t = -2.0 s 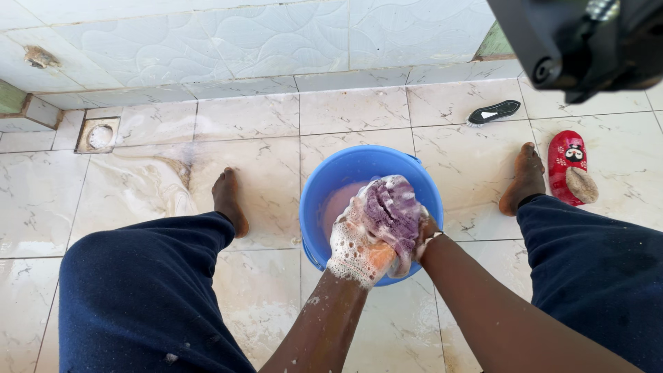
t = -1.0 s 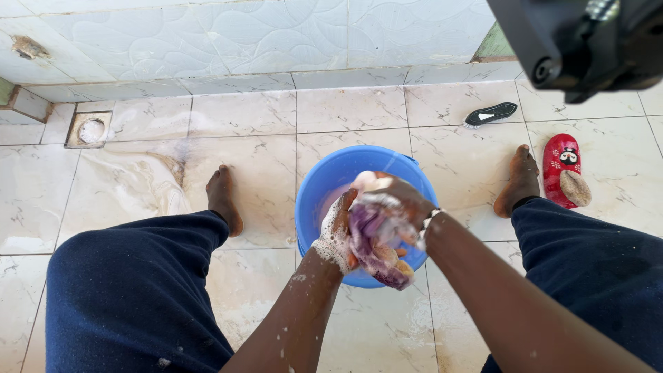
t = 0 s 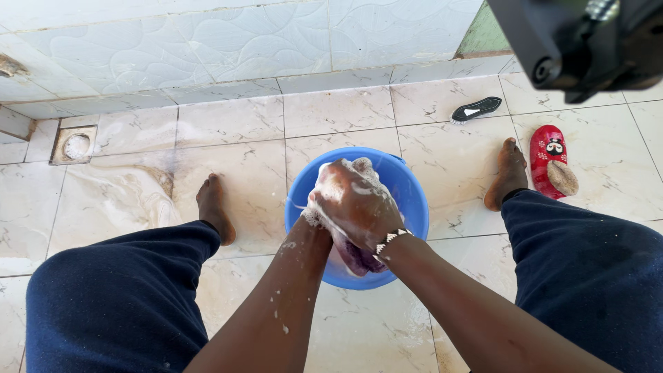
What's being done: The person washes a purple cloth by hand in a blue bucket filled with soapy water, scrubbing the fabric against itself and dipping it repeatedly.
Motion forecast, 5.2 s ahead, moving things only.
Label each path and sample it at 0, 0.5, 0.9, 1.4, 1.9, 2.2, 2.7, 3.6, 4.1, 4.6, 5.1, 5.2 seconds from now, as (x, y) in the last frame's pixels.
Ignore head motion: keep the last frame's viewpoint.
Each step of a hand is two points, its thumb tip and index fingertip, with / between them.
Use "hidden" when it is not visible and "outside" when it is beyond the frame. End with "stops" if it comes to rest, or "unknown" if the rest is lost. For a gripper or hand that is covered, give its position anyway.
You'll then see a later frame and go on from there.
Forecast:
purple cloth: (358, 254) (364, 222) (371, 235) (358, 213) (363, 214) (350, 194) (360, 225) (344, 208) (387, 201) (322, 202) (326, 222) (337, 211)
beige soap bar: (352, 173) (349, 167) hidden hidden hidden hidden (362, 160) hidden hidden hidden hidden hidden
left hand: (342, 171)/(353, 174) (348, 172)/(356, 170) (380, 194)/(389, 193) (351, 188)/(357, 193) (355, 187)/(370, 188) (342, 181)/(359, 181) (334, 182)/(349, 186) (329, 165)/(352, 168) (365, 180)/(369, 179) (295, 172)/(327, 161) (297, 181)/(337, 171) (299, 180)/(336, 173)
right hand: (321, 192)/(338, 169) (338, 186)/(346, 161) (356, 165)/(371, 154) (345, 176)/(342, 161) (351, 180)/(350, 171) (328, 207)/(343, 193) (352, 175)/(348, 162) (313, 220)/(327, 181) (365, 181)/(361, 188) (309, 194)/(326, 178) (315, 199)/(320, 186) (298, 221)/(312, 200)

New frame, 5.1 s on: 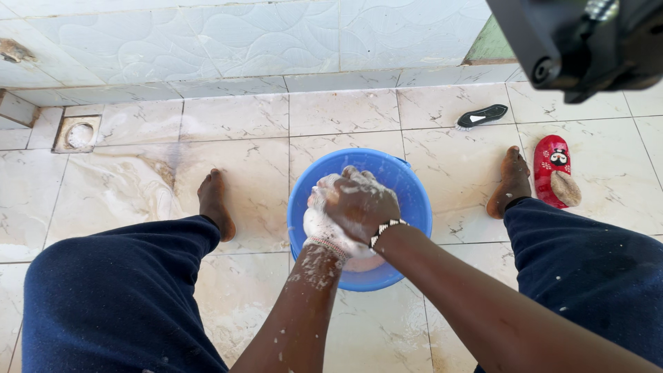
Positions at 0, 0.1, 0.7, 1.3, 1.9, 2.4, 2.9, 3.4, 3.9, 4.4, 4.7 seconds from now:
purple cloth: (329, 223) (341, 212) (359, 207) (380, 243) (377, 247) (359, 258) (374, 206) (373, 251) (366, 190) (359, 209) (352, 215)
beige soap bar: hidden hidden hidden hidden hidden (348, 184) (392, 143) hidden hidden hidden (362, 188)
left hand: (302, 181)/(342, 172) (304, 179)/(341, 173) (349, 175)/(357, 187) (370, 198)/(382, 205) (382, 202)/(346, 183) (330, 168)/(323, 181) (385, 172)/(383, 165) (363, 185)/(385, 185) (345, 153)/(362, 157) (346, 173)/(375, 175) (330, 172)/(366, 180)
right hand: (320, 199)/(325, 187) (303, 221)/(316, 201) (373, 210)/(366, 184) (356, 165)/(367, 170) (363, 191)/(364, 196) (339, 203)/(343, 186) (367, 161)/(370, 152) (329, 175)/(355, 159) (372, 177)/(384, 171) (364, 154)/(384, 170) (344, 178)/(350, 162)

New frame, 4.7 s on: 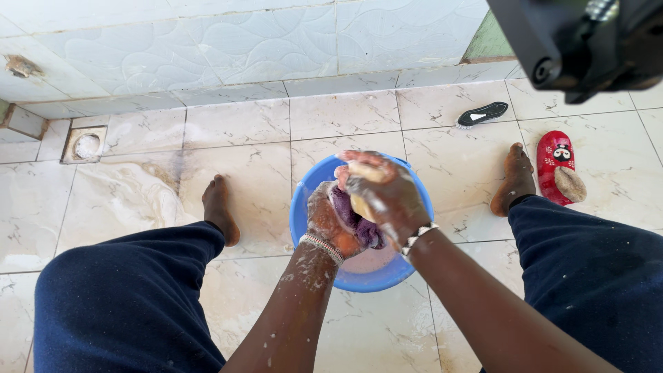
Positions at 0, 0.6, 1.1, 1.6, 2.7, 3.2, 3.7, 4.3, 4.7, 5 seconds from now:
purple cloth: (354, 216) (349, 207) (358, 228) (378, 214) (363, 217) (359, 218) (352, 226) (362, 216) (359, 200) (312, 211)
beige soap bar: (364, 189) (357, 188) (355, 168) (380, 161) (384, 197) hidden hidden (440, 193) stops
left hand: (333, 173)/(368, 181) (337, 175)/(364, 181) (340, 171)/(354, 171) (378, 204)/(379, 211) (346, 180)/(346, 193) (354, 185)/(362, 186) (344, 191)/(353, 196) (373, 191)/(371, 184) (337, 191)/(334, 178) (334, 181)/(324, 189)
right hand: (347, 179)/(352, 163) (353, 193)/(361, 187) (341, 198)/(337, 172) (371, 170)/(382, 164) (392, 195)/(381, 201) (448, 218)/(446, 227) (464, 220)/(455, 219) (376, 220)/(390, 185) (394, 201)/(408, 196) (316, 203)/(331, 201)

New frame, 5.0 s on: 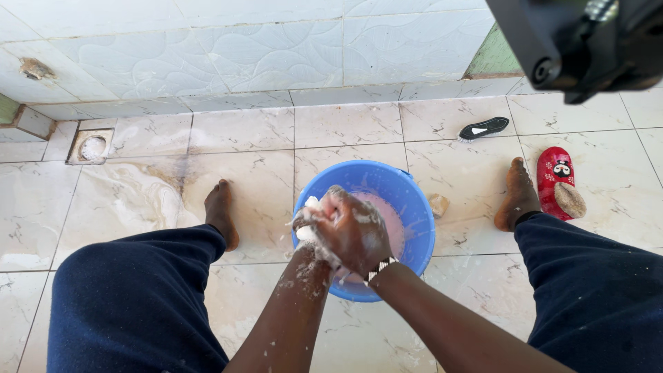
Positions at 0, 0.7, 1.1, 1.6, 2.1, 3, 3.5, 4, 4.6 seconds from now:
purple cloth: (316, 223) (366, 232) (378, 234) (352, 249) (362, 217) (344, 220) (375, 226) (379, 241) (365, 219)
left hand: (338, 193)/(328, 201) (338, 192)/(361, 198) (347, 195)/(369, 199) (343, 178)/(363, 178) (341, 178)/(363, 172) (329, 188)/(356, 189) (342, 199)/(365, 203) (365, 232)/(363, 219) (342, 192)/(355, 195)
right hand: (320, 215)/(335, 213) (362, 165)/(366, 173) (379, 158)/(385, 168) (345, 196)/(352, 196) (389, 159)/(391, 175) (340, 220)/(354, 195) (369, 193)/(375, 179) (371, 211)/(363, 196) (353, 197)/(355, 197)

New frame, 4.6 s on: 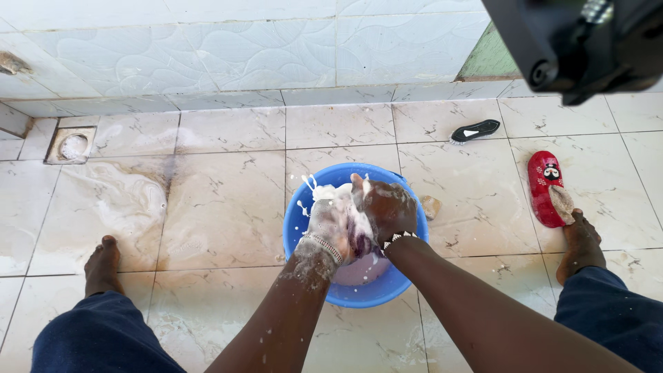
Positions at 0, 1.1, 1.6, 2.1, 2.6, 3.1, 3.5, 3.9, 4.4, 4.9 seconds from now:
purple cloth: (354, 223) (349, 215) (370, 204) (331, 222) (372, 202) (367, 254) (363, 244) (362, 208) (340, 87) (365, 20)
blue plastic bucket: (356, 234) (356, 234) (356, 234) (356, 234) (356, 234) (356, 234) (359, 227) (368, 165) (344, 116) (346, 125)
left hand: (331, 195)/(344, 198) (339, 182)/(349, 183) (353, 194)/(356, 194) (320, 182)/(346, 184) (341, 170)/(362, 185) (303, 244)/(283, 254) (332, 258)/(344, 271) (317, 199)/(333, 213) (319, 108)/(301, 124) (365, 52)/(352, 50)
right hand: (342, 202)/(344, 200) (362, 197)/(366, 182) (346, 185)/(350, 157) (316, 212)/(327, 198) (394, 153)/(382, 167) (381, 222)/(376, 223) (369, 222)/(369, 231) (356, 196)/(363, 189) (332, 76)/(325, 76) outside/(354, 6)

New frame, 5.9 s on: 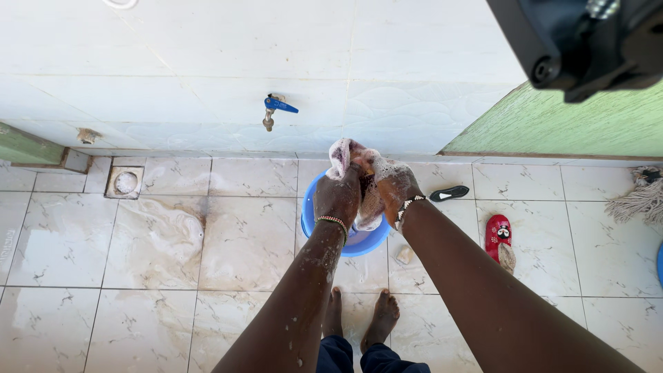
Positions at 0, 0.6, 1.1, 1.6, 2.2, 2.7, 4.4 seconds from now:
purple cloth: (357, 176) (306, 158) (222, 195) (210, 247) (206, 273) (215, 307) (216, 257)
left hand: (357, 160)/(356, 179) (286, 143)/(292, 149) (158, 175)/(192, 176) (149, 246)/(165, 228) (158, 276)/(188, 247) (211, 277)/(232, 262) (212, 258)/(233, 256)
right hand: (366, 155)/(360, 162) (306, 159)/(295, 140) (222, 176)/(209, 156) (165, 229)/(183, 221) (178, 254)/(216, 252) (204, 318)/(195, 294) (179, 243)/(184, 240)

